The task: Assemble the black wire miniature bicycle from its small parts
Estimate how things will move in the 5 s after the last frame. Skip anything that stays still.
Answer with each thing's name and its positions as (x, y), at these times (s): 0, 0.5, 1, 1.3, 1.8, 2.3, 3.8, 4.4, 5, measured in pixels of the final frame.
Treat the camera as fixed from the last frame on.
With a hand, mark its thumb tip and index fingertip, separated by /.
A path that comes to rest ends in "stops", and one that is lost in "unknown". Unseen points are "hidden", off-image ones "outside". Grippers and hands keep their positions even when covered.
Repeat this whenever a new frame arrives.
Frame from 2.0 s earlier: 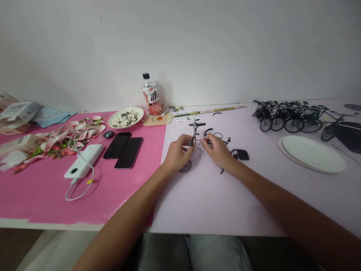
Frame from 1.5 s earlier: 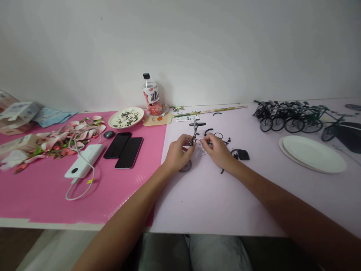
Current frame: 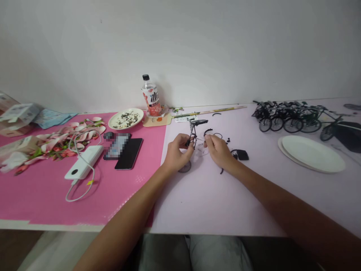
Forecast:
partly assembled black miniature bicycle: (193, 133) (192, 133) (192, 133) (189, 133) (188, 135) (187, 137) (188, 137) (188, 137) (183, 135)
small thin screwdriver: (204, 140) (203, 140) (203, 139) (203, 139) (200, 142) (200, 144) (202, 144) (201, 145) (215, 134)
left hand: (193, 143)/(191, 141) (192, 143)/(190, 142) (192, 143)/(190, 142) (191, 143)/(188, 143) (190, 144)/(185, 145) (191, 144)/(183, 145) (191, 146)/(184, 146) (190, 146)/(184, 146) (189, 142)/(179, 141)
right hand: (205, 136)/(206, 147) (201, 139)/(206, 143) (206, 137)/(204, 137) (204, 140)/(204, 135) (202, 141)/(200, 140) (202, 143)/(200, 139) (201, 145)/(201, 140) (200, 147)/(199, 141) (210, 134)/(209, 135)

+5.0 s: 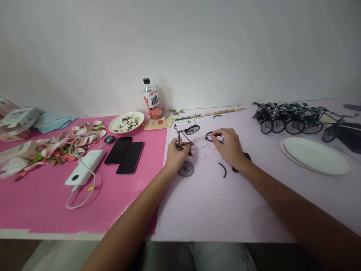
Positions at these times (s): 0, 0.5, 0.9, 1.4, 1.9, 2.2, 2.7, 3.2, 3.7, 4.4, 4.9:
partly assembled black miniature bicycle: (184, 139) (182, 136) (188, 139) (188, 138) (188, 137) (191, 138) (191, 138) (194, 139) stops
small thin screwdriver: (217, 136) (225, 125) (225, 130) (227, 131) (228, 131) (213, 141) (207, 148) (206, 144) (207, 144) stops
left hand: (191, 145)/(181, 144) (188, 144)/(182, 140) (196, 148)/(189, 145) (196, 148)/(187, 145) (194, 146)/(188, 145) (193, 148)/(189, 147) (192, 147)/(189, 147) (195, 149)/(192, 148) (196, 148)/(191, 147) (198, 149)/(192, 147) (205, 151)/(193, 147)
right hand: (212, 137)/(211, 137) (226, 126)/(225, 132) (222, 137)/(225, 137) (224, 139)/(227, 139) (220, 135)/(228, 136) (207, 143)/(218, 146) (203, 148)/(209, 151) (206, 145)/(215, 151) stops

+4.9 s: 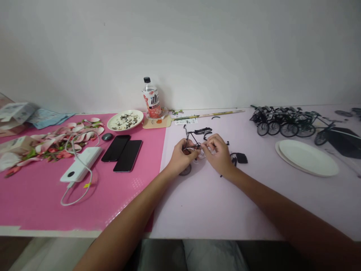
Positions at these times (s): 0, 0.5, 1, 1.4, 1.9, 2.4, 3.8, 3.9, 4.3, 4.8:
partly assembled black miniature bicycle: (193, 139) (187, 137) (180, 134) (185, 137) (186, 137) (187, 138) (190, 139) (191, 140) (189, 140) (187, 139)
left hand: (203, 151)/(192, 147) (197, 147)/(194, 142) (193, 141)/(188, 138) (195, 145)/(191, 140) (195, 145)/(191, 141) (195, 145)/(191, 142) (196, 148)/(193, 145) (196, 149)/(194, 146) (194, 149)/(192, 145) (193, 148)/(191, 144)

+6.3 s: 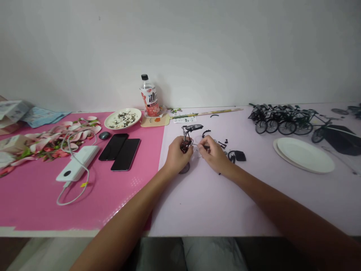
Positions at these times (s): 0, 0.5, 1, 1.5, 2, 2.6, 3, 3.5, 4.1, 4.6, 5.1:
small thin screwdriver: (201, 146) (201, 144) (200, 145) (200, 145) (200, 145) (202, 143) (204, 142) (206, 141) (221, 127) (221, 128) (224, 128)
left hand: (191, 147)/(190, 143) (191, 146)/(190, 143) (189, 146)/(189, 141) (190, 146)/(189, 141) (190, 146)/(189, 142) (192, 146)/(190, 143) (193, 146)/(191, 144) (192, 144)/(191, 145) (191, 140)/(188, 141) (190, 139)/(187, 139) (192, 142)/(189, 141)
right hand: (198, 146)/(200, 147) (198, 144)/(204, 152) (197, 146)/(199, 148) (197, 145)/(202, 149) (197, 145)/(201, 149) (199, 142)/(202, 146) (200, 141)/(203, 146) (202, 140)/(205, 145) (219, 126)/(220, 134) (215, 134)/(221, 135) (220, 136)/(223, 135)

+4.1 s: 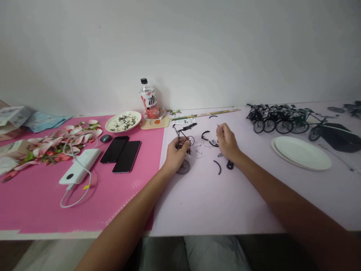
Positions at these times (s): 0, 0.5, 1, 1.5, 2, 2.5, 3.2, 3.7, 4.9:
partly assembled black miniature bicycle: (184, 137) (183, 136) (186, 137) (187, 137) (187, 138) (188, 139) (191, 141) (189, 140) (188, 139)
small thin screwdriver: (219, 127) (220, 128) (222, 128) (217, 130) (218, 128) (210, 141) hidden hidden hidden
left hand: (190, 141)/(188, 141) (189, 140)/(186, 140) (191, 142)/(188, 142) (193, 142)/(189, 143) (193, 142)/(189, 143) (196, 144)/(192, 145) stops
right hand: (217, 127)/(219, 134) (213, 135)/(220, 135) (219, 136)/(222, 136) (214, 138)/(218, 137) (209, 137)/(218, 137) (199, 143)/(213, 146) (201, 146)/(211, 152) (201, 144)/(210, 152) (201, 145)/(207, 152)

